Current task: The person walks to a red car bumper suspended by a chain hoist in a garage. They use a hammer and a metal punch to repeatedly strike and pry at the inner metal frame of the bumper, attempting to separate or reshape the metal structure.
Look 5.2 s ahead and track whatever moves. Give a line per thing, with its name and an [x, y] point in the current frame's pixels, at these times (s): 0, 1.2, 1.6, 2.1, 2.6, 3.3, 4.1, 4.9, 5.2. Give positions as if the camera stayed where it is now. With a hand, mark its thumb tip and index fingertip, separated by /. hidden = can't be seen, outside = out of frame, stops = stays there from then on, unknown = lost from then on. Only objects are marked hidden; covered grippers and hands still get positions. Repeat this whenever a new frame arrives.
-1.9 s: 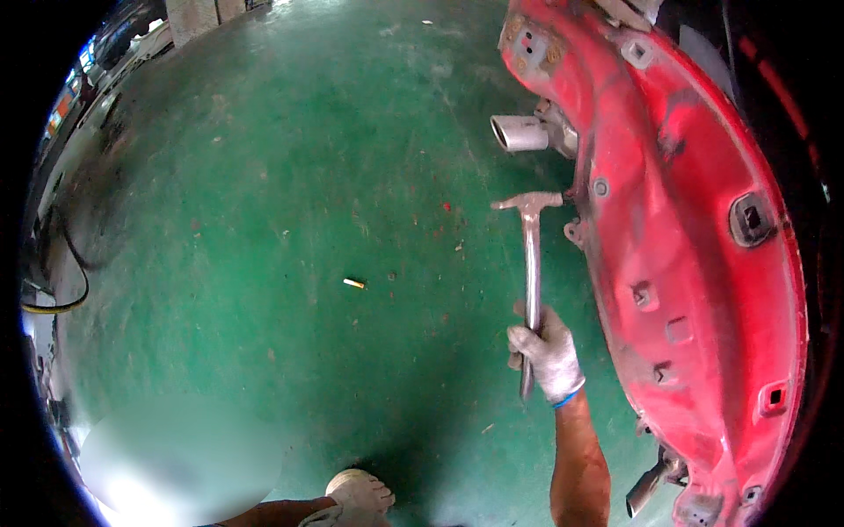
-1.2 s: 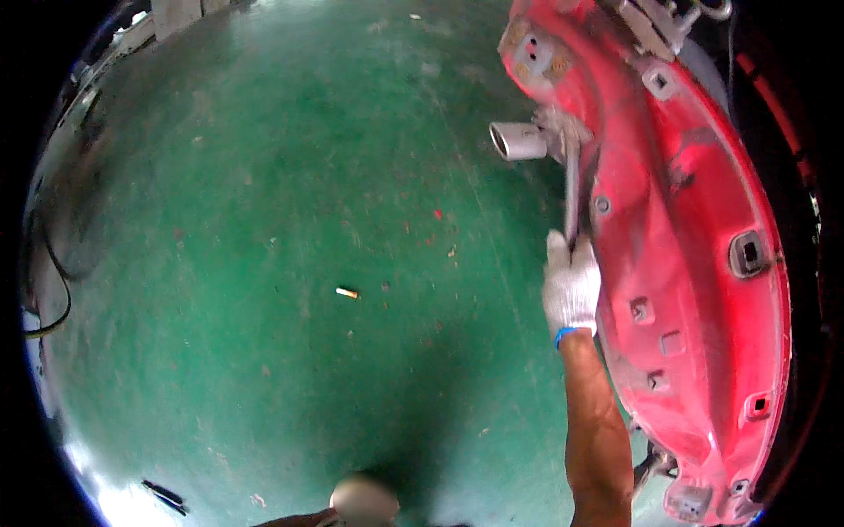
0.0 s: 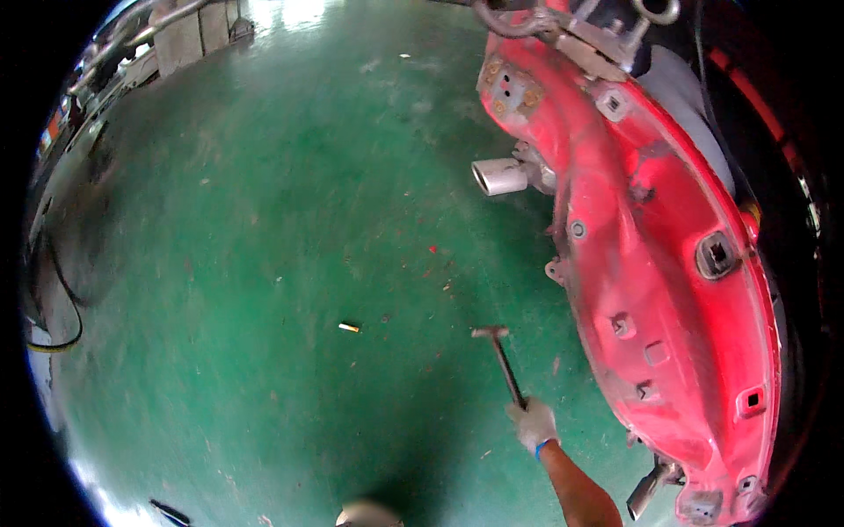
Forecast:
steel-handled body hammer: [506, 366] [487, 417] [477, 415] [501, 415] [489, 418] [489, 425] [490, 437] [481, 417] [485, 419]
left hand: [397, 525]/[397, 516] [454, 471]/[447, 466] [437, 477]/[430, 471] [454, 483]/[449, 479] [458, 468]/[451, 463] [482, 449]/[484, 443] [540, 464]/[551, 441] [673, 476]/[719, 441] [679, 478]/[724, 442]
right hand: [508, 405]/[519, 410] [490, 470]/[498, 467] [481, 471]/[477, 467] [499, 468]/[494, 461] [489, 476]/[504, 465] [489, 479]/[500, 472] [490, 476]/[500, 468] [510, 476]/[519, 467] [509, 475]/[519, 467]

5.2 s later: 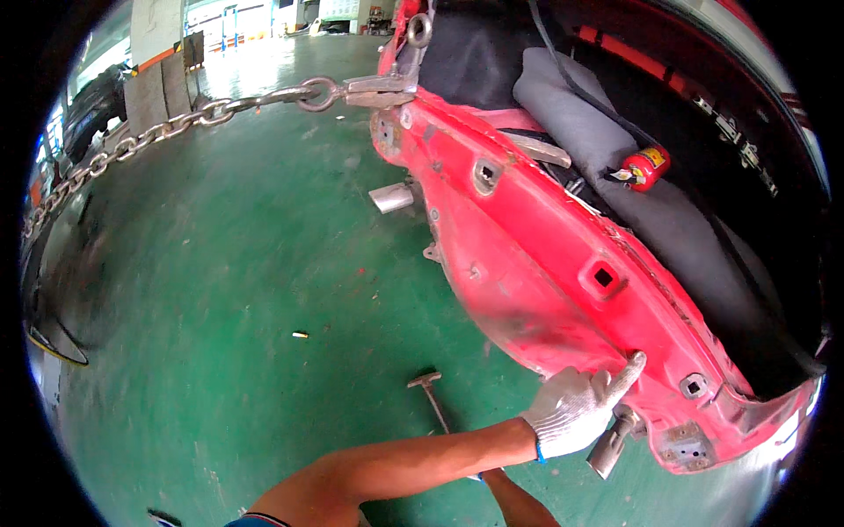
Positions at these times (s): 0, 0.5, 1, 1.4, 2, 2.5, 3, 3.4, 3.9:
steel-handled body hammer: [437, 410] [446, 416] [443, 434] [610, 444] [684, 304] [692, 333] [722, 357] [739, 398] hidden
left hand: [606, 407]/[635, 351] [601, 408]/[633, 356] [449, 208]/[441, 188] [454, 192]/[448, 191] [397, 193]/[399, 201] [381, 175]/[381, 211] unknown
right hand: [471, 460]/[483, 453] [466, 465]/[478, 459] [466, 491]/[473, 489] outside [660, 325]/[659, 328] [679, 335]/[674, 350] [719, 362]/[716, 380] [739, 422]/[734, 434] [754, 449]/[729, 471]

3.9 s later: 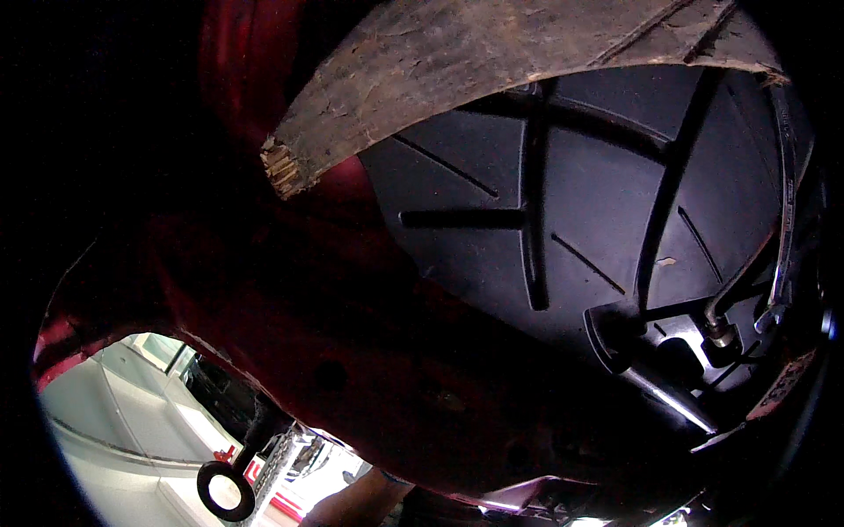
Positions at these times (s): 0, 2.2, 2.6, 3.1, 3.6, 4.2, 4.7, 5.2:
steel-handled body hammer: hidden [681, 496] [669, 505] [699, 495] [685, 503] [666, 513] [653, 522] [690, 500]
right hand: outside/[623, 522] [648, 503]/[653, 494] [667, 496]/[656, 508] [703, 481]/[703, 467] [724, 476]/[720, 458] [670, 495]/[661, 498] [633, 521]/[634, 514] [670, 496]/[671, 498]

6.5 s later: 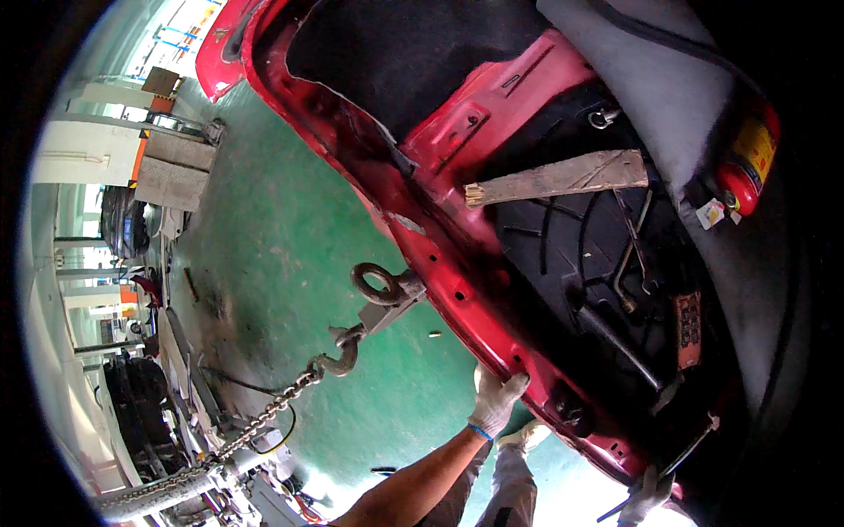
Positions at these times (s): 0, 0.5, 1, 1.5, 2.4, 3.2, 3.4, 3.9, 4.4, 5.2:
steel-handled body hammer: [675, 462] [678, 463] [691, 442] [566, 300] [445, 264] [589, 281] [604, 265] [586, 271] [583, 281] [532, 265]
left hand: [523, 375]/[512, 352] [526, 379]/[516, 357] [499, 347]/[466, 326] [477, 296]/[440, 304] [472, 299]/[441, 305] [473, 308]/[443, 311] [473, 305]/[442, 308] [470, 305]/[437, 304] [463, 309]/[429, 314] [473, 304]/[440, 307]
right hand: [651, 465]/[658, 464] [654, 468]/[661, 465] [663, 473]/[669, 463] [565, 319]/[579, 308] [461, 280]/[480, 280] [595, 304]/[605, 293] [617, 286]/[622, 276] [595, 292]/[603, 283] [591, 303]/[599, 288] [529, 287]/[526, 293]

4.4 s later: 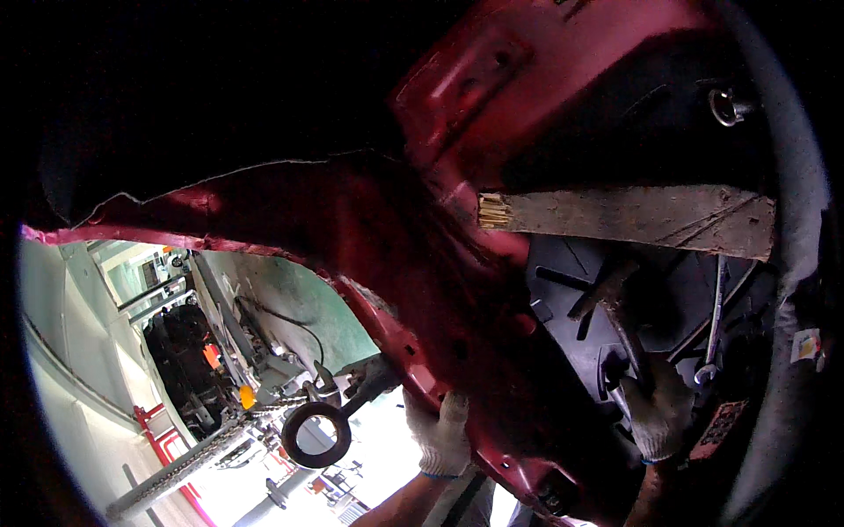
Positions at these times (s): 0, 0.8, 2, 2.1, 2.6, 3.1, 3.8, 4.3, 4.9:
steel-handled body hammer: [630, 345] [566, 338] [499, 332] [482, 320] [378, 299] [367, 292] [416, 320] [645, 410] [411, 213]
left hand: [456, 394]/[424, 362] [470, 389]/[435, 364] [478, 382]/[443, 356] [474, 379]/[442, 355] [481, 385]/[453, 359] [444, 378]/[461, 349] [483, 383]/[444, 348] [513, 377]/[478, 347] [476, 376]/[459, 362]
right hand: [629, 381]/[646, 363] [550, 380]/[547, 372] [483, 381]/[490, 355] [471, 378]/[475, 347] [363, 334]/[386, 331] [353, 332]/[381, 337] [397, 353]/[420, 362] [588, 426]/[605, 405] [386, 238]/[391, 217]

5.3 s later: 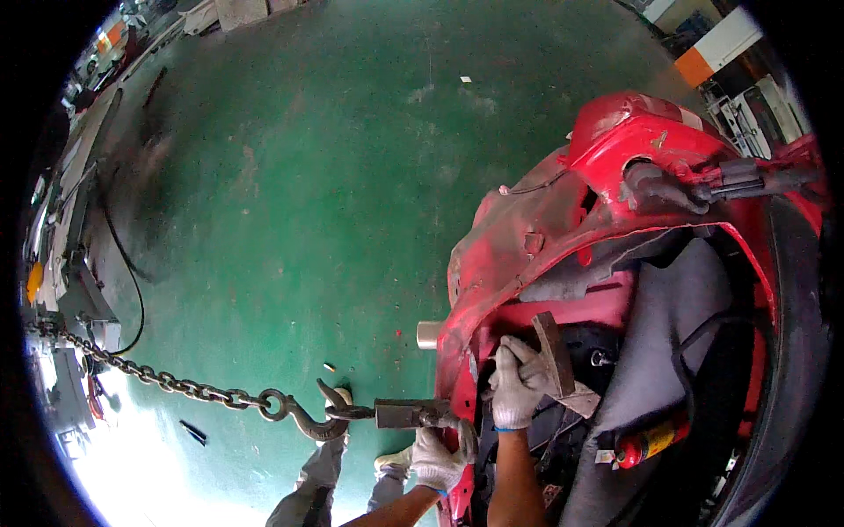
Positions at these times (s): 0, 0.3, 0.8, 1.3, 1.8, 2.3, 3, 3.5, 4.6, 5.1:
steel-handled body hammer: [534, 369] [535, 386] [506, 467] [530, 493] [495, 492] outside [588, 525] [535, 524] [558, 484] [545, 491]
long metal punch with a heavy head: [505, 488] [505, 488] [505, 488] [505, 488] [505, 488] [565, 512] [560, 431] [539, 446] [535, 453] [522, 450]
left hand: [477, 438]/[438, 416] [472, 436]/[440, 420] [475, 446]/[445, 425] [465, 443]/[420, 416] [443, 446]/[411, 417] [562, 508]/[558, 510] [595, 359]/[589, 374] [585, 360]/[571, 367] [582, 362]/[566, 370] [576, 359]/[567, 361]
right hand: [495, 348]/[498, 342] [508, 377]/[514, 369] [491, 473]/[498, 474] [525, 494]/[531, 497] [481, 500]/[494, 496] [563, 508]/[572, 487] [558, 509]/[573, 473] outside/[521, 508] [535, 482]/[536, 476] [531, 478]/[535, 475]

